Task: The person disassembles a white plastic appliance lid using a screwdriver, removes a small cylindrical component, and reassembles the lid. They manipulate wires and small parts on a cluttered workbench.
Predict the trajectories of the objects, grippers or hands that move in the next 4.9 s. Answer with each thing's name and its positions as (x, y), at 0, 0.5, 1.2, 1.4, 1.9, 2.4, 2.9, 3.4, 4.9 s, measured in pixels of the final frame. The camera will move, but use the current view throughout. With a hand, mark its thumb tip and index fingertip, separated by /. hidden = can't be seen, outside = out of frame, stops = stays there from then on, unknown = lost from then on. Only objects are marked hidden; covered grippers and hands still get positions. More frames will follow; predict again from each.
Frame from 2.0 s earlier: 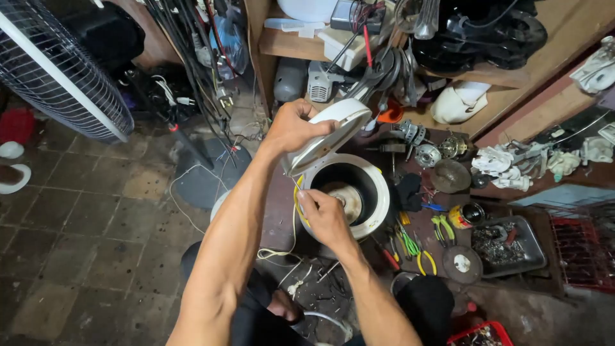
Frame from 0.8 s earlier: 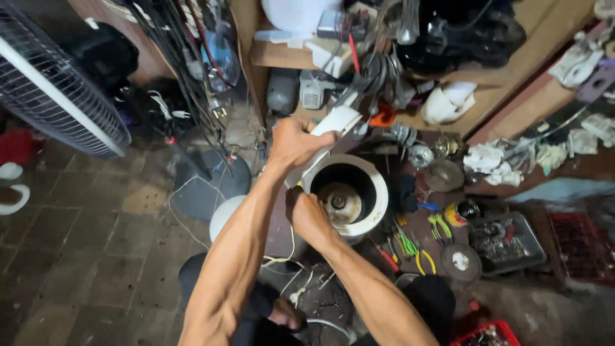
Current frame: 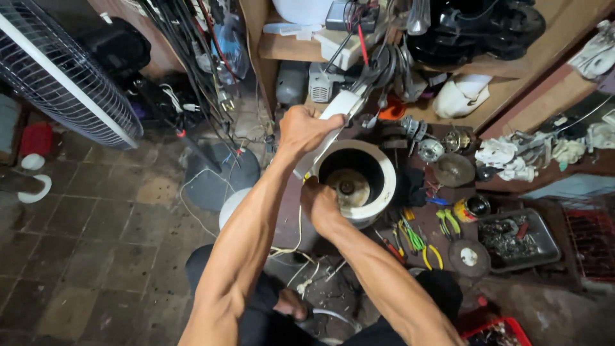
white plastic outer lid cover: (330, 125) (327, 124) (330, 124) (329, 124) (326, 127) (339, 126) (339, 127) (341, 128) (349, 128)
left hand: (344, 119)/(323, 129) (341, 115)/(318, 126) (347, 111)/(322, 127) (345, 112)/(320, 124) (311, 184)/(310, 123) (353, 142)/(336, 99) (349, 131)/(337, 102) (349, 133)/(326, 109) (355, 138)/(337, 119)
right hand: (309, 189)/(313, 190) (306, 183)/(311, 184) (306, 193)/(312, 180) (308, 190)/(312, 187) (308, 185)/(315, 191) (314, 191)/(316, 190) (309, 194)/(311, 191) (301, 182)/(295, 197) (338, 170)/(329, 183)

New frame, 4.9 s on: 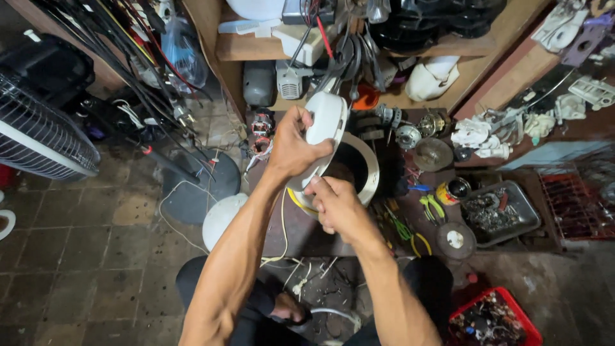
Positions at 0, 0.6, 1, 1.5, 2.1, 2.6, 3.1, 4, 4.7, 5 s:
white plastic outer lid cover: (321, 133) (322, 135) (318, 131) (321, 129) (327, 132) (328, 161) (326, 162) (326, 158) (331, 154) (327, 135)
inner metal lid plate with white rim: (338, 139) (334, 151) (330, 144) hidden hidden hidden hidden hidden hidden hidden
red-handled screwdriver: (317, 192) (356, 180) (358, 140) (354, 138) (361, 139) (389, 187) (389, 186) (390, 179) (384, 182) (377, 145)
left hand: (328, 142)/(308, 124) (338, 145)/(312, 121) (331, 142)/(307, 117) (333, 146)/(309, 117) (335, 145)/(322, 121) (374, 178)/(374, 167) (381, 179)/(378, 165) (365, 171)/(365, 156) (291, 183)/(289, 167) (294, 177)/(292, 159)
right hand: (314, 179)/(307, 192) (355, 186)/(348, 202) (338, 139)/(339, 135) (332, 132)/(336, 127) (336, 137)/(339, 133) (374, 176)/(374, 181) (373, 178)/(373, 179) (383, 176)/(384, 172) (373, 154)/(375, 154) (362, 121)/(363, 119)

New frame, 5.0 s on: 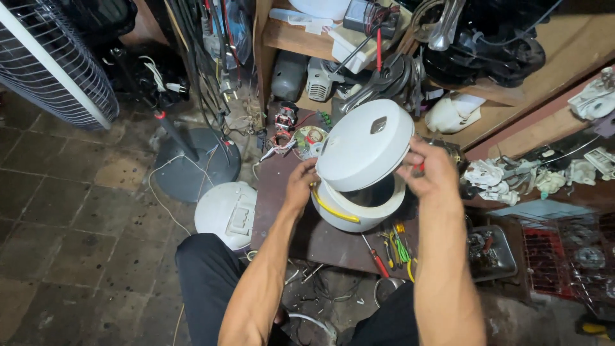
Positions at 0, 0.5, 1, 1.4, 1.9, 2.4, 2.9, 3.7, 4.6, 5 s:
white plastic outer lid cover: (365, 144) (373, 139) (362, 134) (360, 136) (372, 148) (351, 143) (322, 136) (341, 133) (372, 156) (354, 148)
inner metal lid plate with white rim: hidden hidden (380, 136) (376, 136) (381, 158) (362, 154) (332, 145) (348, 143) (383, 165) (365, 154)
red-handled screwdriver: (421, 165) (437, 150) (407, 125) (403, 130) (416, 144) (409, 143) (378, 180) (343, 160) hidden hidden
left hand: (316, 177)/(317, 159) (325, 179)/(321, 157) (376, 155)/(358, 123) (372, 151)/(352, 108) (380, 167)/(357, 133) (348, 151)/(332, 121) (317, 136)/(305, 108) (340, 139)/(327, 109) (378, 178)/(365, 142) (360, 161)/(345, 129)
right hand: (411, 139)/(413, 137) (423, 127)/(432, 125) (377, 128)/(384, 124) (367, 132)/(372, 129) (384, 154)/(390, 141) (371, 144)/(377, 137) (360, 177)/(360, 177) (325, 153)/(325, 155) (345, 158)/(337, 158) (341, 156)/(333, 164)

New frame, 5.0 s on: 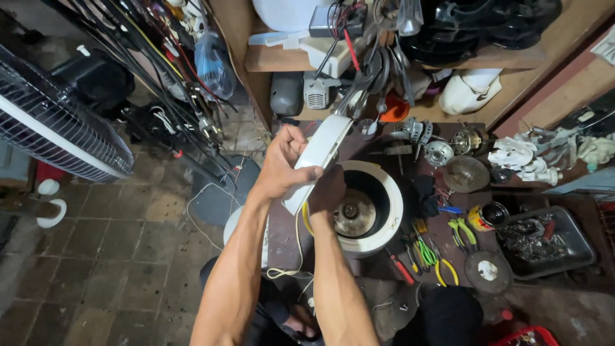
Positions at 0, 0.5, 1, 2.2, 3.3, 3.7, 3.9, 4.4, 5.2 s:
white plastic outer lid cover: (317, 160) (318, 161) (316, 157) (318, 161) (298, 157) (258, 175) (242, 186) (246, 222) (257, 231)
inner metal lid plate with white rim: (330, 163) (331, 163) (329, 165) (331, 168) (344, 183) (355, 193) (357, 195) (360, 201) (348, 203)
red-handled screwdriver: hidden hidden (334, 201) (446, 221) (435, 239) stops
small round beige cap: hidden hidden (343, 182) hidden (440, 225) stops
left hand: (324, 172)/(305, 142) (326, 174)/(307, 143) (323, 169)/(303, 139) (326, 167)/(307, 138) (300, 160)/(280, 136) (234, 177)/(220, 165) (206, 198)/(199, 191) (202, 241)/(207, 233) (216, 244)/(220, 239)
right hand: (330, 163)/(326, 172) (339, 165)/(325, 166) (353, 175)/(336, 188) (445, 211)/(462, 221) (366, 193)/(359, 202) (392, 215)/(388, 219) (396, 217)/(391, 222) (400, 229)/(400, 232) (365, 208)/(349, 194)

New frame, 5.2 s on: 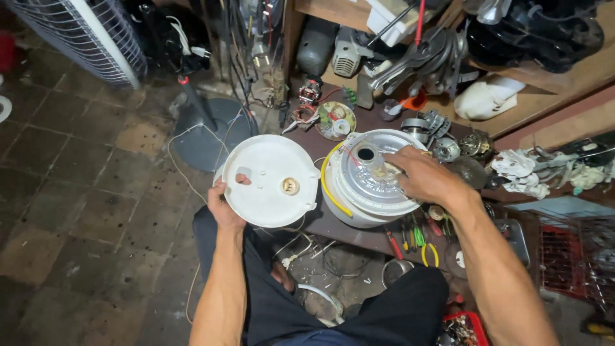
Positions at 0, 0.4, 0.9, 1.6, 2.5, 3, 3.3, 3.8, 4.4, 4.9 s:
white plastic outer lid cover: (269, 181) (269, 181) (271, 173) (278, 178) (267, 163) (279, 167) (279, 168) stops
cream plastic latch piece: (387, 171) (387, 173) (410, 134) (418, 156) (432, 160) (420, 181) (425, 194) (438, 194) (446, 200) (434, 192)
left hand: (225, 184)/(229, 180) (224, 183)/(227, 178) (234, 179)/(233, 178) (248, 178)/(258, 182) (235, 181)/(243, 186) (246, 177)/(251, 181) (259, 179)/(256, 188) (265, 181)/(258, 193) (252, 174)/(258, 186) (250, 175)/(257, 186)
right hand: (401, 180)/(384, 164) (392, 191)/(393, 171) (405, 158)/(419, 135) (408, 171)/(420, 158) (417, 171)/(428, 163) (410, 193)/(428, 180) (412, 203)/(431, 191) (435, 205)/(432, 200) (453, 212)/(428, 197) (424, 207)/(434, 193)

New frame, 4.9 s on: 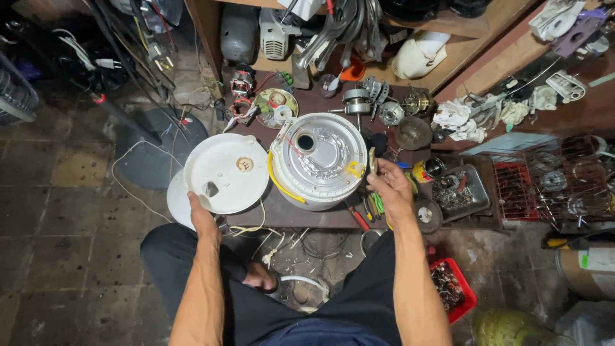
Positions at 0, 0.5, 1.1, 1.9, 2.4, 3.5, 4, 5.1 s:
cream plastic latch piece: (372, 161) (364, 168) (369, 169) (316, 240) (295, 235) (318, 213) (335, 231) (309, 225)
dark cloth rag: (379, 143) (379, 143) (379, 143) (379, 143) (379, 143) (390, 190) (349, 224) (323, 241)
left hand: (189, 187)/(204, 195) (188, 185)/(203, 194) (189, 189)/(204, 197) (308, 251)/(309, 243) (297, 241)/(300, 246) (317, 219)/(324, 215) (342, 242)/(331, 264) (295, 224)/(326, 212)
right hand: (368, 178)/(376, 161) (359, 181)/(373, 163) (366, 180)/(382, 162) (321, 257)/(326, 237) (381, 180)/(377, 172) (395, 190)/(399, 179) (349, 224)/(350, 219) (330, 252)/(318, 237)

